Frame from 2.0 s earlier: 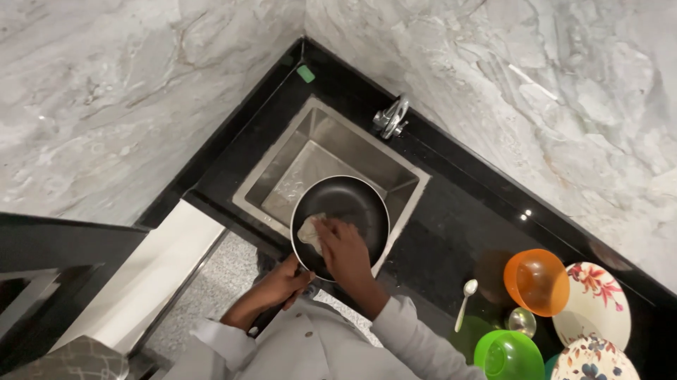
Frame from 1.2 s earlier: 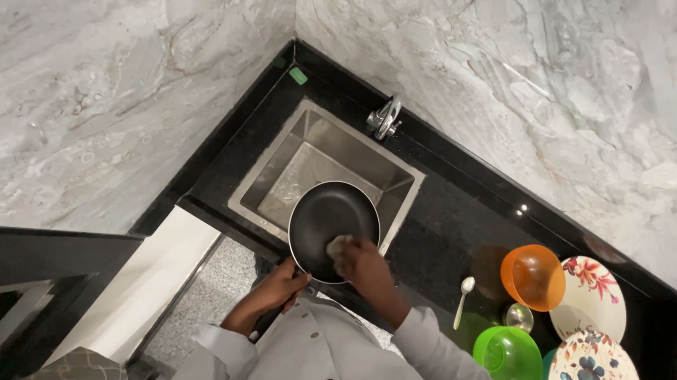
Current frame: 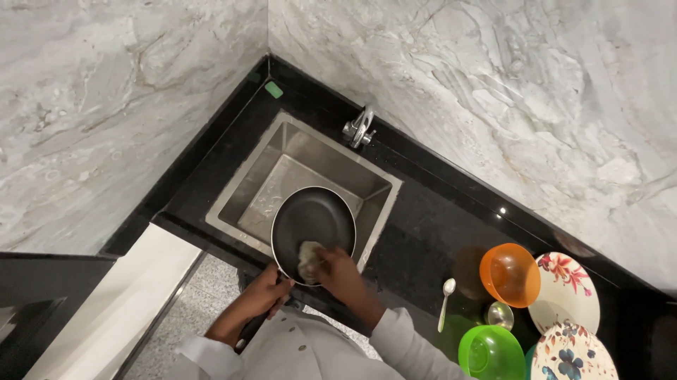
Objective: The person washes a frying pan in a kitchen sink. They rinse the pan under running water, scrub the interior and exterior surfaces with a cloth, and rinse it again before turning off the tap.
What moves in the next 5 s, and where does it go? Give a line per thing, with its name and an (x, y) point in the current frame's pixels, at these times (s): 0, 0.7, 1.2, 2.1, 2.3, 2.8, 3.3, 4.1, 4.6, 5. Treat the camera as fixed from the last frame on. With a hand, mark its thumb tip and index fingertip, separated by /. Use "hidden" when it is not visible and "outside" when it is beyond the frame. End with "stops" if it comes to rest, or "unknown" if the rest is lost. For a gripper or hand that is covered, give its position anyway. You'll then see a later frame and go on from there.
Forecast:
black frying pan: (314, 235) (312, 230) (306, 216) (324, 229) (316, 227) (322, 230) (316, 220) (311, 222) (319, 237) (311, 238)
grey dish cloth: (310, 261) (325, 204) (340, 259) (303, 204) (307, 217) (364, 208) (310, 210) (339, 177) (358, 229) (335, 195)
left hand: (291, 280)/(292, 269) (290, 284)/(292, 262) (288, 273)/(289, 246) (275, 278)/(290, 287) (280, 274)/(287, 282) (291, 280)/(288, 274) (285, 291)/(276, 283) (279, 296)/(276, 287) (280, 301)/(279, 296) (280, 299)/(280, 289)
right hand: (313, 267)/(315, 248) (334, 218)/(324, 205) (353, 263)/(343, 242) (326, 209)/(310, 201) (334, 212)/(315, 205) (370, 212)/(364, 205) (306, 241)/(302, 215) (341, 192)/(337, 173) (365, 231)/(362, 217) (338, 216)/(331, 194)

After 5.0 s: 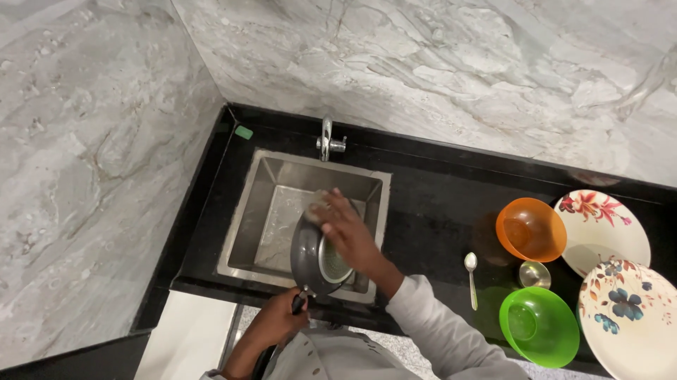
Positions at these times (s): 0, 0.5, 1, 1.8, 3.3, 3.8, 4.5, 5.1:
black frying pan: (320, 251) (325, 242) (315, 243) (302, 241) (307, 248) (314, 233) (309, 225) (302, 226)
grey dish cloth: (318, 207) (298, 288) (316, 197) (347, 238) (317, 241) (323, 257) (355, 221) (289, 266)
left hand: (306, 318)/(304, 308) (301, 330)/(301, 323) (304, 320)/(298, 314) (293, 326)/(288, 315) (296, 292)/(294, 278) (311, 311)/(306, 303) (313, 304)/(308, 298) (303, 301)/(300, 297)
right hand: (326, 227)/(316, 207) (312, 297)/(294, 294) (324, 215)/(312, 200) (352, 260)/(347, 238) (319, 262)/(318, 232) (327, 277)/(322, 251) (354, 235)/(358, 208) (297, 282)/(281, 265)

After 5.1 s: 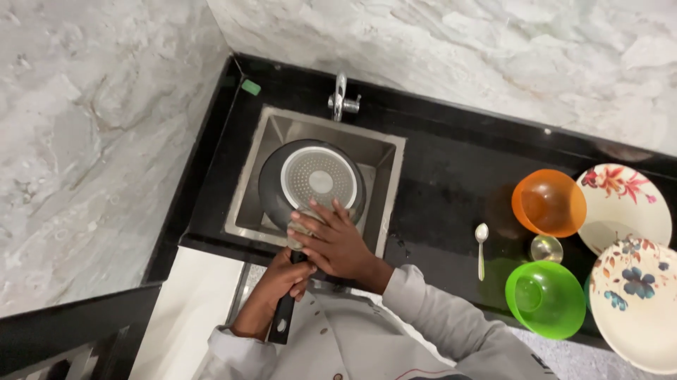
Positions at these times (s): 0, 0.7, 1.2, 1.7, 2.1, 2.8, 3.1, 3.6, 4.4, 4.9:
black frying pan: (312, 190) (310, 190) (321, 193) (325, 209) (324, 205) (327, 214) (329, 205) (325, 196) (349, 195) (329, 174)
grey dish cloth: (299, 231) (357, 204) (368, 156) (378, 206) (361, 169) (297, 152) (365, 159) (367, 239) (310, 192) (344, 195)
left hand: (312, 266)/(308, 262) (313, 270)/(308, 261) (303, 275)/(300, 266) (290, 277)/(295, 267) (279, 274)/(288, 263) (288, 274)/(301, 256) (291, 273)/(300, 256) (287, 256)/(292, 241) (290, 254)/(279, 261) (279, 238)/(270, 251)
right hand: (307, 247)/(291, 230) (355, 226)/(350, 201) (375, 163)/(370, 151) (376, 211)/(383, 196) (369, 171)/(369, 163) (293, 164)/(293, 162) (369, 158)/(362, 167) (385, 209)/(362, 203) (322, 199)/(330, 179) (347, 220)/(331, 204)

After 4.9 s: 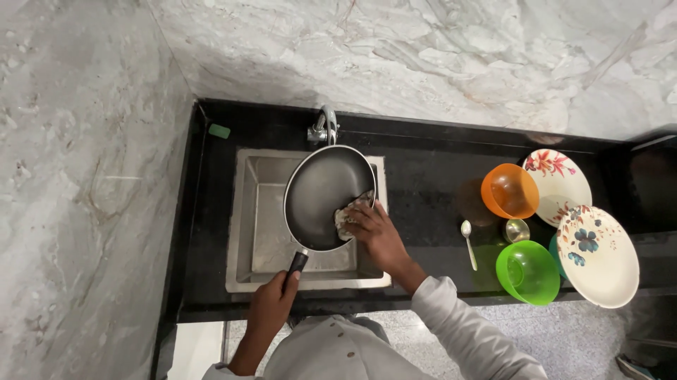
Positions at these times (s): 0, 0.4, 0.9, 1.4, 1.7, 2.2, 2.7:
black frying pan: (330, 198) (330, 195) (332, 190) (325, 211) (296, 258) (277, 249) (258, 245)
grey dish cloth: (352, 216) (322, 250) (328, 264) (367, 258) (361, 260) (346, 263) (346, 260)
left hand: (298, 274)/(290, 290) (295, 275)/(301, 291) (303, 271)/(315, 286) (246, 241)/(254, 232) (253, 244)/(257, 232) (225, 242)/(226, 229) (208, 239)/(206, 227)
right hand: (361, 238)/(343, 227) (333, 256)/(324, 243) (346, 239)/(332, 237) (369, 237)/(363, 225) (347, 260)/(338, 247) (334, 275)/(333, 242) (343, 273)/(337, 249)

